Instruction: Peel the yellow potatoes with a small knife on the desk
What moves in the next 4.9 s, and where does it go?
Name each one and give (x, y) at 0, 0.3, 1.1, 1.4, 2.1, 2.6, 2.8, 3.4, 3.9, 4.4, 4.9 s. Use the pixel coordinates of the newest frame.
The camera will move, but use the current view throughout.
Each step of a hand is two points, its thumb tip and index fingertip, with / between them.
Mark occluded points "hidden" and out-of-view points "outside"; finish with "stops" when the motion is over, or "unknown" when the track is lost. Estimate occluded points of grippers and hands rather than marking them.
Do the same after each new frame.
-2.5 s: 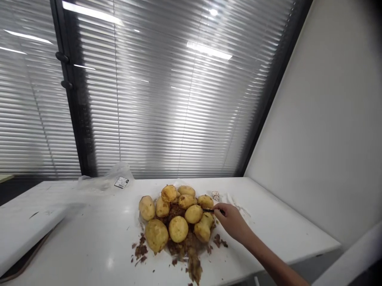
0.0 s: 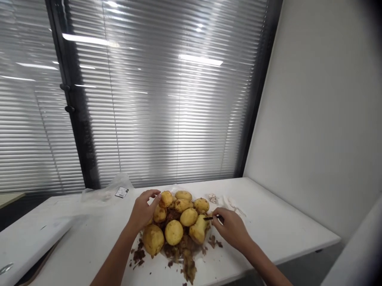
small black knife: (212, 218) (211, 216) (210, 225) (210, 226) (211, 226) (211, 223) (210, 228) (211, 222) (211, 224) (211, 227) (211, 222)
round yellow potato with brown spots: (166, 199) (167, 200) (168, 201) (169, 205) (170, 213) stops
left hand: (159, 194)/(159, 193) (160, 197)/(159, 195) (167, 203)/(169, 197) (166, 201)/(169, 197) (167, 198)/(169, 194) (155, 192)/(158, 195) (160, 197)/(161, 194) (213, 261)/(208, 245) (226, 244)/(215, 232) (218, 264)/(209, 246) (213, 262)/(209, 255)
right hand: (214, 219)/(210, 222) (212, 215)/(210, 219) (213, 223)/(211, 228) (213, 223)/(212, 229) (214, 224)/(211, 229) (214, 222)/(211, 228) (214, 223)/(212, 229) (213, 218)/(211, 224) (222, 217)/(222, 224) (211, 224)/(211, 231) (212, 222)/(212, 229)

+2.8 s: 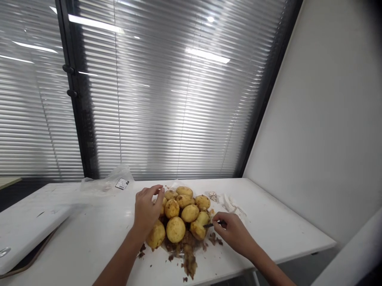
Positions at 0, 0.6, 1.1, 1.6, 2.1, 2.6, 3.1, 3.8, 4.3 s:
left hand: (164, 191)/(164, 189) (214, 257)/(209, 241) (229, 241)/(219, 229) (219, 260)/(210, 242) (214, 257)/(209, 251) (213, 257)/(210, 252) (213, 258)/(210, 255) (212, 258)/(208, 250) (210, 257)/(207, 245)
right hand: (217, 220)/(214, 226) (216, 215)/(212, 221) (225, 215)/(224, 222) (214, 221)/(213, 227) stops

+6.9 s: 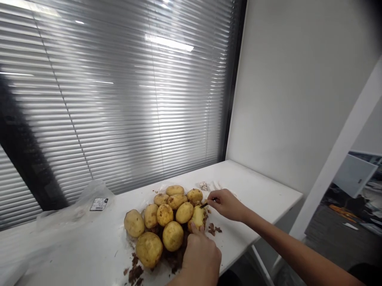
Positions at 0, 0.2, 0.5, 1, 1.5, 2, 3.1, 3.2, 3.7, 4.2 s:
small black knife: (207, 203) (206, 205) (208, 208) (214, 207) (213, 215) (215, 216) (213, 218) (212, 215) (209, 209) (205, 209)
left hand: (211, 252)/(208, 239) (210, 252)/(208, 239) (211, 252)/(207, 243) (215, 250)/(209, 246) (210, 250)/(209, 252) (211, 252)/(211, 254) (211, 253)/(212, 249) (210, 253)/(211, 247) (208, 251)/(207, 235) (208, 251)/(207, 235)
right hand: (209, 204)/(207, 209) (210, 204)/(208, 210) (210, 204)/(209, 211) (216, 206)/(215, 209) (216, 214)/(215, 216) (217, 215)/(218, 218) (214, 217)/(215, 219) (215, 215)/(216, 217) (211, 207)/(211, 212) (209, 206)/(208, 211)

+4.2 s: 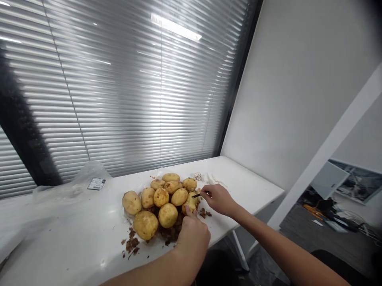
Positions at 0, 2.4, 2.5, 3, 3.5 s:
left hand: (198, 230)/(198, 217) (192, 222)/(190, 218) (193, 222)/(193, 214) (196, 232)/(198, 217) (195, 228)/(195, 218)
right hand: (203, 192)/(201, 197) (192, 196)/(195, 194) (194, 194)/(197, 197) (200, 190)/(200, 199) (198, 188)/(196, 196)

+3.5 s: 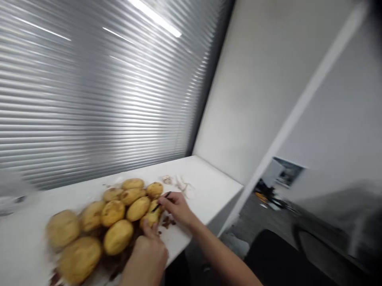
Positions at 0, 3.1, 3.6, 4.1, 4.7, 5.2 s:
small black knife: (161, 203) (171, 195) (173, 197) (170, 204) stops
left hand: (158, 242)/(159, 230) (170, 254)/(173, 240) (166, 255)/(170, 243) (166, 254)/(170, 238) (165, 253)/(168, 242) (165, 253)/(168, 237)
right hand: (163, 197)/(162, 205) (168, 194)/(167, 202) (173, 192)/(172, 200) (167, 198)/(167, 206) (166, 201)/(166, 211) (165, 200)/(166, 211)

